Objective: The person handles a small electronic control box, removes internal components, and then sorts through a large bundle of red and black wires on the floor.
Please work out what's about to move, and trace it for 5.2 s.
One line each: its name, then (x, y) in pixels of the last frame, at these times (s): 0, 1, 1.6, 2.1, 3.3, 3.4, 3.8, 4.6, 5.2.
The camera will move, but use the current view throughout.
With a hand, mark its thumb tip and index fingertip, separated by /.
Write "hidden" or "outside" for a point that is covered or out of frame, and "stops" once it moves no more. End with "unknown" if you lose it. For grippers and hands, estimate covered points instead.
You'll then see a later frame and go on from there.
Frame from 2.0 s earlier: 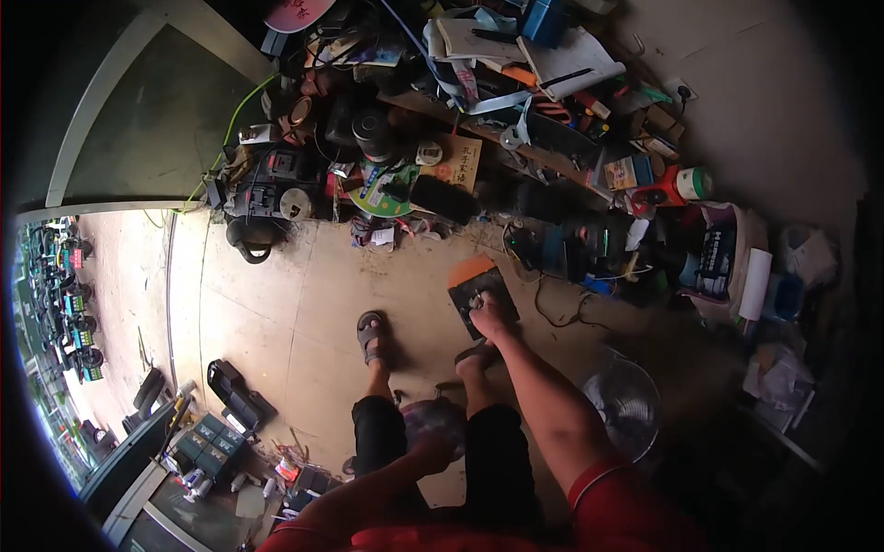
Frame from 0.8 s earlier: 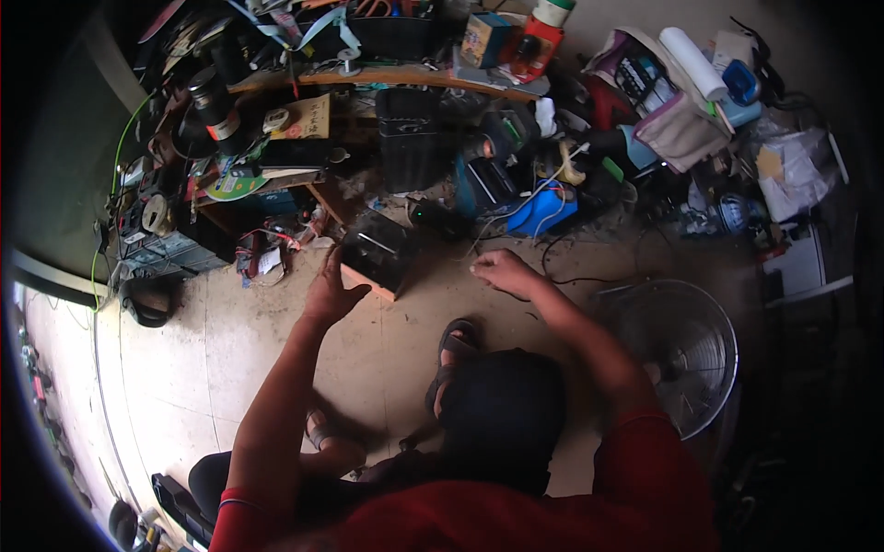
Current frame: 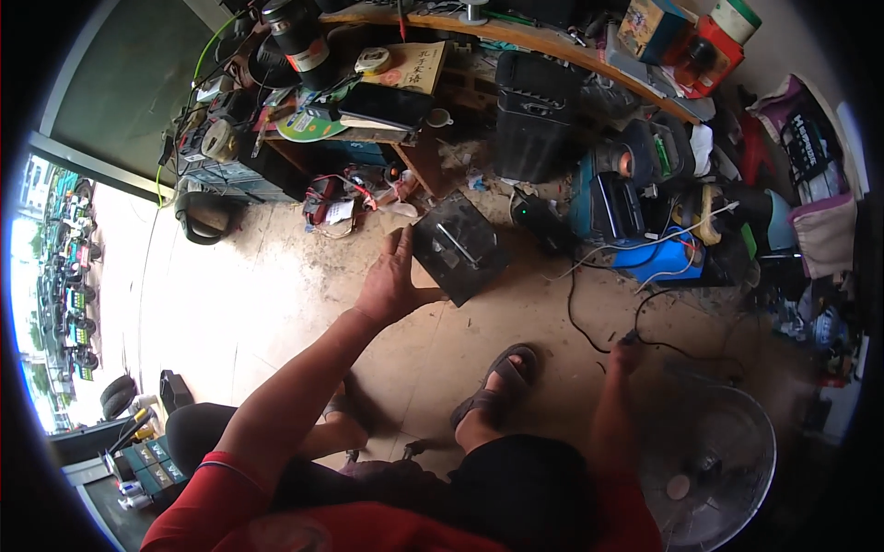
black and orange box: (459, 248) (481, 244) (488, 241) (492, 238) (491, 238) (489, 237) (488, 242) (490, 246) (499, 254)
black power cord: (624, 339) (523, 311) (537, 298) (516, 269) (521, 238) (521, 239) (515, 225) (649, 324) (649, 324)
left hand: (444, 297)/(407, 223) (475, 294)/(430, 230) (478, 295)/(433, 230) (476, 295)/(432, 229) (475, 293)/(432, 230) (474, 293)/(432, 230) (476, 293)/(429, 231) (469, 292)/(424, 226) (386, 234)/(368, 220)
right hand: (621, 339)/(625, 344) (471, 270)/(487, 263) (481, 267)/(490, 252) (479, 280)/(471, 266) (465, 266)/(470, 256) (466, 266)/(475, 256) (468, 265)/(472, 262) (482, 315)/(522, 295) (518, 326)/(536, 305)

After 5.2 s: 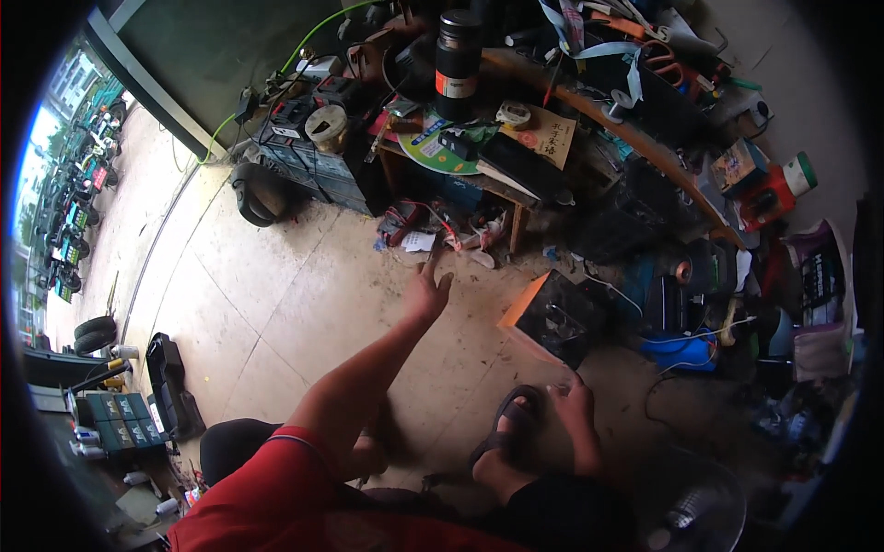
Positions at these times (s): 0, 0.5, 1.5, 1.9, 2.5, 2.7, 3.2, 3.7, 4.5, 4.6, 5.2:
brown cardboard piece: (412, 255) (399, 273) (375, 309) (395, 292) (302, 328) (286, 388) (321, 485) (266, 424) (179, 457) (165, 460) (78, 415)
multimeter with red leads: (399, 222) (399, 222) (399, 222) (402, 223) (359, 233) (376, 250) (479, 274) (679, 15) hidden hidden hidden
left hand: (448, 278)/(431, 260) (422, 247)/(407, 237) (379, 261)/(384, 264) (414, 249)/(387, 243) (345, 275)/(330, 232) (337, 313)/(311, 241) (378, 413)/(316, 309) (293, 319)/(262, 258) (99, 376)/(127, 365) (112, 425)/(127, 395) (96, 446)/(105, 428)
right hand: (548, 385)/(565, 369) (533, 418)/(544, 402) (522, 420)/(529, 405) (523, 423)/(530, 409) (500, 385)/(506, 352) (443, 371)/(478, 249) (469, 302)/(452, 282) (705, 3)/(686, 25) (168, 429)/(154, 385) (150, 435)/(146, 390) (223, 472)/(228, 443)

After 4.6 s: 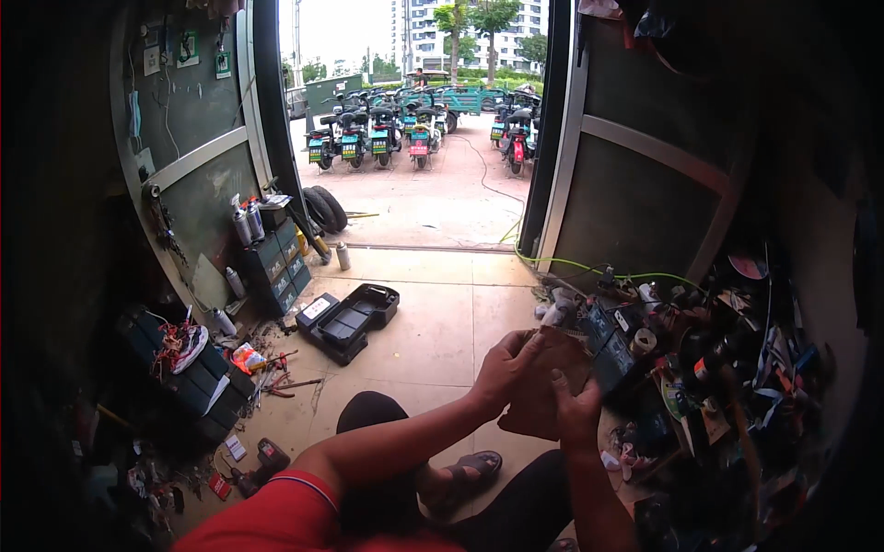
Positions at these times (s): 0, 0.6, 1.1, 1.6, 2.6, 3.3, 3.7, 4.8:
brown cardboard piece: (544, 386) (413, 260) (397, 174) (448, 218) stops
cordless drill: (260, 466) (260, 466) (260, 466) (260, 466) (260, 466) (259, 472) (254, 460) (241, 398)
left hand: (539, 340)/(542, 341) (386, 282)/(384, 285) (343, 479)/(337, 481) (359, 531)/(357, 532) (283, 493)/(283, 496) (269, 478)/(267, 473) (269, 479)/(262, 471) (240, 383)/(241, 398)
right hand: (553, 371)/(563, 356) (542, 423)/(543, 416) (590, 473)/(582, 472) (554, 534)/(544, 536) (444, 455)/(441, 460) (397, 442)/(395, 454) (433, 430)/(437, 442) (371, 361)/(381, 371)

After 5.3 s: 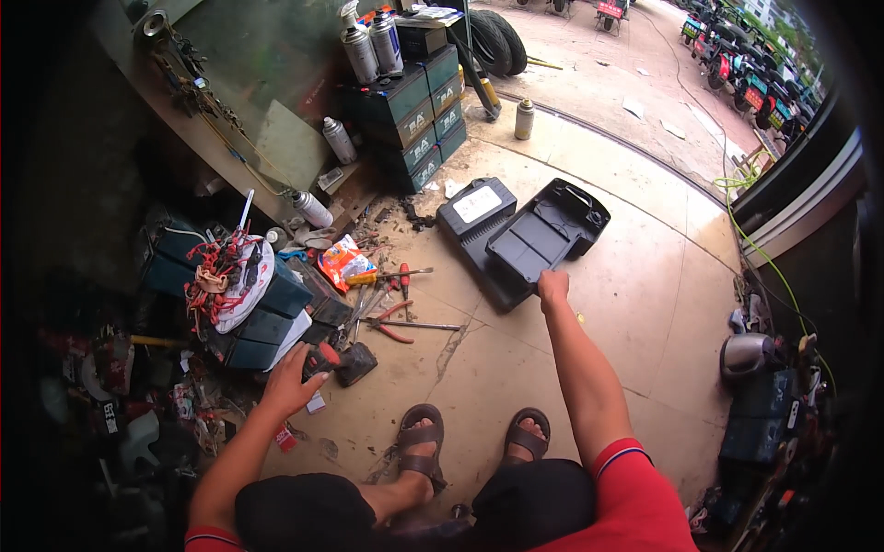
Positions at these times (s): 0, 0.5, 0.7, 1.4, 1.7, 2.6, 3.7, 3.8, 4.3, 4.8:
cordless drill: (329, 363) (311, 369) stops
black battery case tray half: (548, 235) (476, 278) (465, 295) (426, 346) (436, 348) (474, 345) (471, 358) (477, 347) (530, 359) (531, 361)
black battery case lid with sticker: (477, 218) (477, 218) (477, 218) (490, 237) (503, 273) (526, 316) (512, 344) (520, 338) (575, 345) (578, 351)
black tape scrap: (416, 215) (416, 215) (416, 215) (416, 215) (416, 215) (416, 215) (416, 215) (416, 215) (416, 215) (396, 206)
left hand: (317, 381)/(299, 348) (437, 339)/(429, 332) (435, 333)/(432, 328) (406, 393)/(399, 383) (420, 394)/(412, 382) (460, 387)/(448, 364) (483, 377)/(482, 376) (488, 371)/(484, 367) (409, 251)/(409, 226) (392, 211)/(389, 203)
right hand: (534, 276)/(533, 280) (524, 340)/(515, 328) (501, 352)/(493, 339) (493, 297)/(526, 251) (516, 340)/(546, 290) (539, 356)/(544, 348) (542, 378)/(527, 374) (544, 379)/(526, 376) (594, 399)/(578, 394) (592, 414)/(577, 408)

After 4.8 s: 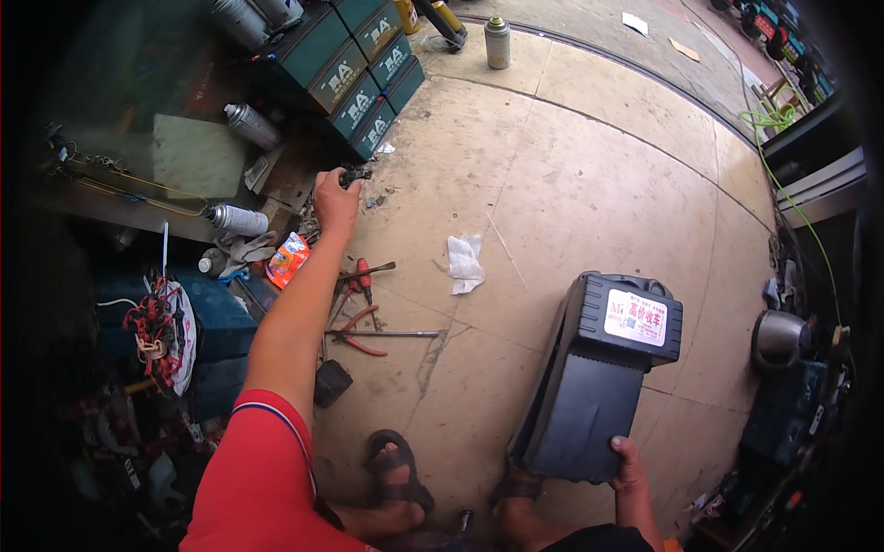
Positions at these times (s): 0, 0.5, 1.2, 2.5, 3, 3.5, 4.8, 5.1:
black battery case tray half: (543, 379) (531, 380) (528, 389) outside outside outside outside outside
black battery case lid with sticker: (605, 375) (594, 372) (593, 378) hidden outside (401, 551) outside outside
black tape scrap: (354, 177) (316, 202) (314, 205) hidden hidden hidden hidden hidden
left hand: (352, 183)/(346, 174) (313, 225)/(313, 220) (301, 158)/(309, 151) unknown
right hand: (615, 443)/(600, 422) (607, 431)/(589, 412) (597, 435)/(583, 414) unknown

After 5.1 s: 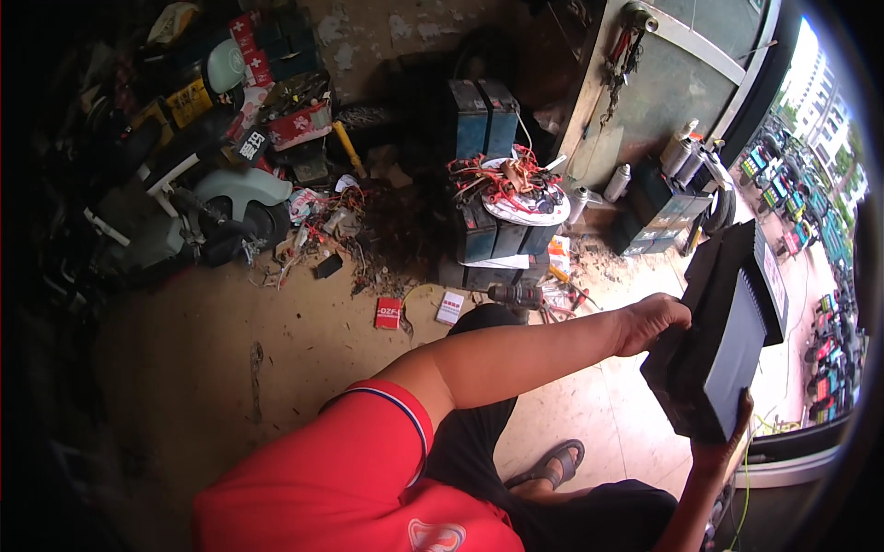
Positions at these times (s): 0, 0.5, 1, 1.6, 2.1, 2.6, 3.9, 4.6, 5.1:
black battery case tray half: (674, 352) (666, 317) (667, 320) (615, 399) (626, 372) stops
black battery case lid with sticker: (729, 335) (727, 331) (721, 340) (648, 400) (649, 387) stops
white card with red print: (450, 308) (450, 308) (450, 308) (450, 308) (450, 308) (453, 302) (585, 399) (756, 286) hidden
red card: (388, 313) (388, 313) (388, 313) (388, 313) (388, 313) (388, 313) (570, 408) (755, 291) hidden
left hand: (688, 324)/(700, 321) (695, 278)/(702, 313) (698, 299)/(699, 318) (451, 340)/(450, 334) (432, 392)/(428, 384) (450, 317)/(439, 303) (566, 410)/(581, 385) (432, 389)/(429, 379) (446, 376)/(444, 366)
right hand: (751, 397)/(731, 373) (731, 402)/(707, 384) (732, 396)/(707, 375) (655, 422)/(642, 417) (632, 439)/(639, 440) (588, 501)/(598, 498) (584, 410)/(574, 408) (738, 332)/(720, 344) (619, 437)/(611, 441)

